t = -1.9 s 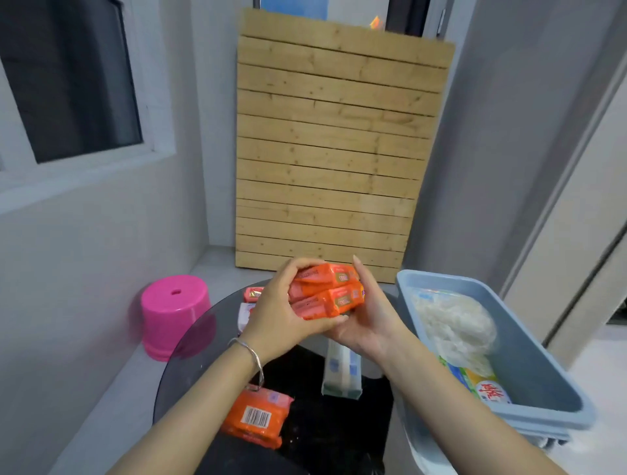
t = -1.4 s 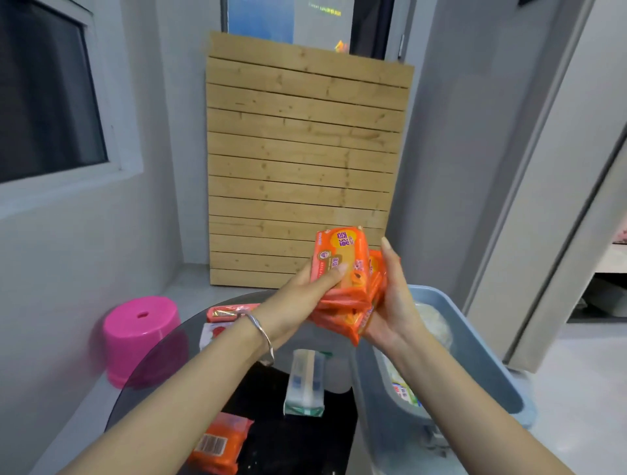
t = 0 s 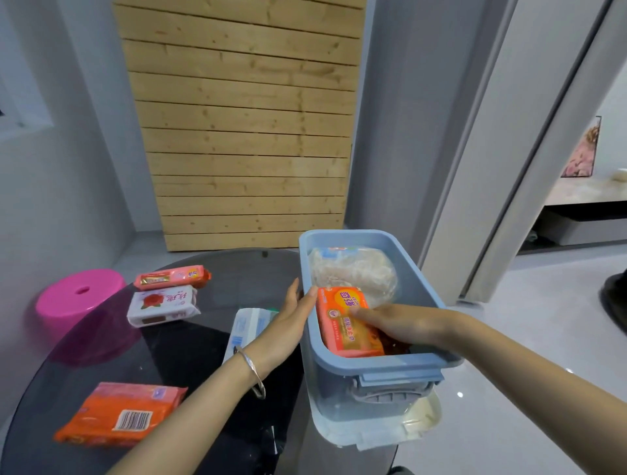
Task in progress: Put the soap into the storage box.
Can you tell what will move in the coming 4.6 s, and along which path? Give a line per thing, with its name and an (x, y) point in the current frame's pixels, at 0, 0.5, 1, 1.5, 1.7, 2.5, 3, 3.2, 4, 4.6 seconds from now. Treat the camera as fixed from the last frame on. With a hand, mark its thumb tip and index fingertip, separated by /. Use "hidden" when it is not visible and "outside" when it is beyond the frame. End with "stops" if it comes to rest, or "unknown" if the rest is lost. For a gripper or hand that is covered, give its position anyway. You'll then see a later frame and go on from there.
stack of orange soap packs: (348, 321) (347, 303) (347, 303) (347, 303) (347, 303) (347, 303) (347, 303) (347, 303) (347, 303) hidden
orange soap pack: (122, 412) (122, 412) (107, 426) (108, 322) (80, 301) (77, 304) (117, 299) (118, 306) (340, 269) (347, 322)
orange soap pack: (172, 278) (172, 278) (172, 278) (172, 278) (172, 278) (172, 268) (163, 274) (189, 286) (379, 272) (406, 301)
left hand: (317, 284)/(312, 269) (282, 286)/(281, 278) (133, 433)/(160, 364) (124, 315)/(132, 309) (62, 285)/(112, 291) (67, 287)/(95, 290) (113, 274)/(150, 280) (150, 271)/(185, 274) (380, 241)/(382, 271) (341, 286)/(345, 284)
right hand: (347, 304)/(346, 338) (349, 278)/(355, 308) (174, 315)/(175, 318) (180, 284)/(187, 279) (172, 273)/(182, 255) (170, 262)/(176, 260) (166, 246)/(162, 266) (184, 256)/(182, 274) (366, 240)/(350, 247) (390, 289)/(379, 274)

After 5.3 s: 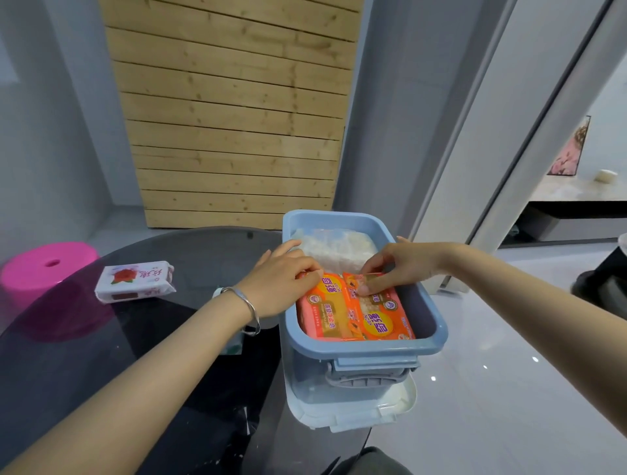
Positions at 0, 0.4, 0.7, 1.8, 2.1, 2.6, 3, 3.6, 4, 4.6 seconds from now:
white soap pack with red rose: (135, 280) (135, 280) (135, 280) (328, 200) (340, 234) (332, 230) (322, 232) (331, 232) stops
white and green soap pack: (230, 328) (230, 328) (230, 328) (230, 328) (230, 328) (230, 328) (227, 321) (257, 243) (348, 208) (348, 258)
left hand: (321, 267)/(326, 274) (277, 253)/(283, 237) (193, 265)/(185, 247) (333, 217)/(317, 191) (344, 248)/(332, 216) (327, 224)/(313, 201) (252, 308)/(220, 278) (261, 223)/(228, 208) (347, 195)/(317, 145) (334, 250)/(335, 252)
right hand: (355, 286)/(354, 289) (328, 234)/(322, 239) (247, 228)/(249, 235) (384, 180)/(372, 190) (364, 220)/(358, 222) (361, 223)/(353, 226) (322, 226)/(317, 229) (343, 206)/(335, 206) (369, 213)/(349, 217) (362, 247)/(360, 255)

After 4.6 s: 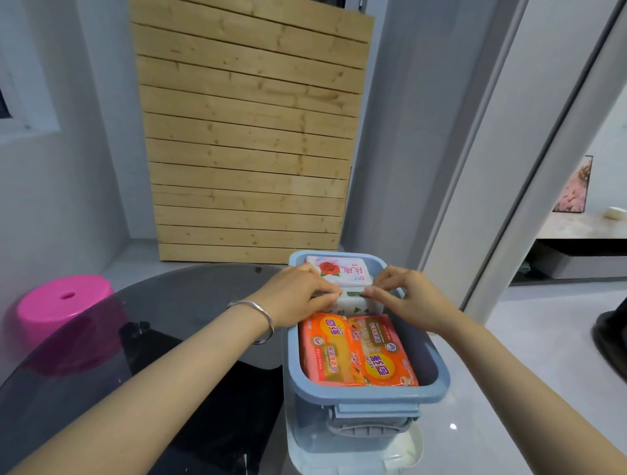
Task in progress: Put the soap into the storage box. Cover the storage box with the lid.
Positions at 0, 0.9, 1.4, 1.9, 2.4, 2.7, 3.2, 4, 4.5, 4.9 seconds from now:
white and green soap pack: (351, 300) (198, 298) (198, 298) (198, 298) (198, 298) (198, 298) (198, 298) hidden hidden hidden
blue plastic storage box: (362, 346) (362, 345) (297, 323) (174, 346) (154, 354) (73, 461) stops
white lid with gray handle: (358, 452) (358, 452) (358, 452) (358, 452) (358, 452) (342, 387) (357, 377) (276, 222) (191, 303) (195, 316)
left hand: (337, 292)/(338, 292) (316, 296)/(309, 306) (263, 270)/(261, 279) (162, 296)/(159, 309) (159, 294)/(137, 301) (207, 316)/(216, 294) (216, 333)/(220, 350) (187, 233)/(214, 249) (135, 296)/(98, 322) (140, 310)/(147, 334)
right hand: (364, 289)/(363, 296) (384, 303)/(382, 314) (342, 271)/(344, 286) (237, 290)/(252, 305) (286, 311)/(288, 339) (278, 390)/(299, 408) (313, 390)/(320, 415) (362, 209)/(324, 206) (257, 308)/(264, 308) (260, 331)/(268, 342)

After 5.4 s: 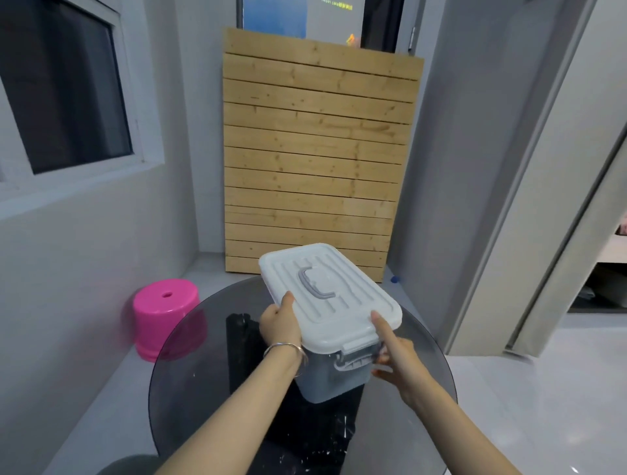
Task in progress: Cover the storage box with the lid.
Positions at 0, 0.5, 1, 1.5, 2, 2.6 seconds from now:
blue plastic storage box: (333, 364) (355, 352) (335, 335) (324, 328) (307, 338) (261, 318)
left hand: (290, 295)/(294, 311) (314, 293)/(321, 311) (292, 264)/(274, 270) (273, 272)/(270, 276) (249, 287)/(254, 295) (250, 288)/(255, 276)
right hand: (368, 315)/(367, 339) (368, 315)/(394, 313) (377, 317)/(406, 311) (381, 306)/(389, 289) (339, 277)/(349, 262) (247, 263)/(257, 260)

